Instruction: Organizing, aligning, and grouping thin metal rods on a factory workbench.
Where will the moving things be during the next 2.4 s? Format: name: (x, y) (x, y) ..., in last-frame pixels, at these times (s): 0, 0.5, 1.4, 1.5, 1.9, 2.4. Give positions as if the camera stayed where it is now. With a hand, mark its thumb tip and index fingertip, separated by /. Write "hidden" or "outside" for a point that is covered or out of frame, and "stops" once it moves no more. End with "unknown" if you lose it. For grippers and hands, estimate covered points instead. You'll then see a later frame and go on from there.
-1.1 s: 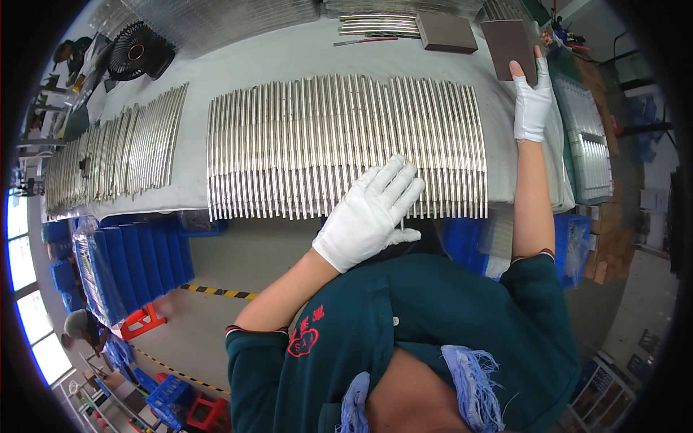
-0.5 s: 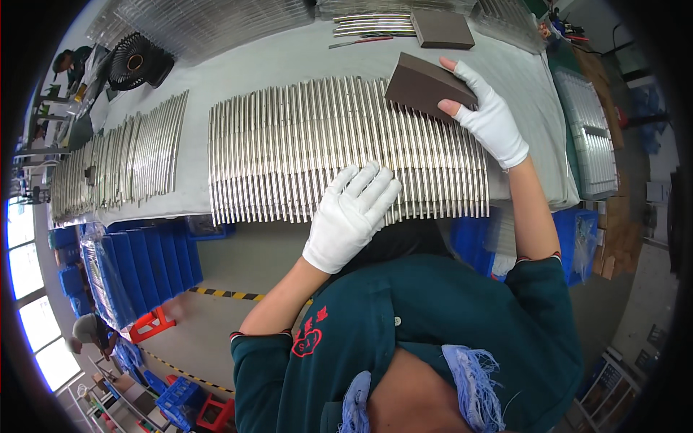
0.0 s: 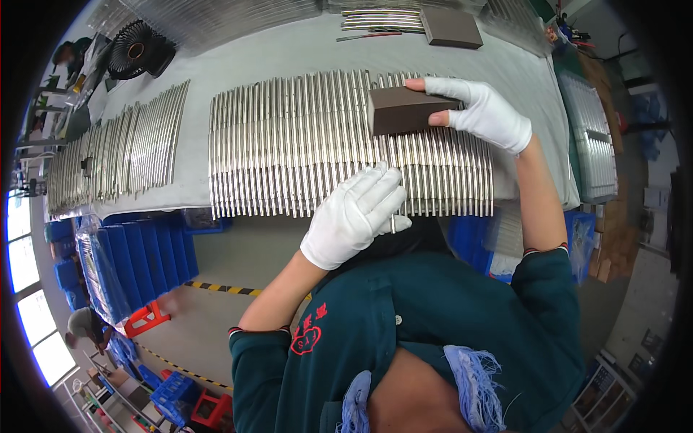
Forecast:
dark brown rectangular block: (409, 110) (481, 50) (418, 27) (426, 20) (506, 21) (528, 36)
left hand: (400, 227)/(401, 190) (396, 226)/(401, 188) (239, 124)/(209, 117) (249, 123)/(215, 115) (274, 122)/(235, 110) (279, 137)/(246, 120)
right hand: (430, 123)/(406, 83) (494, 72)/(511, 31) (434, 51)/(451, 11) (439, 42)/(456, 4) (510, 35)/(532, 18) (528, 44)/(550, 37)

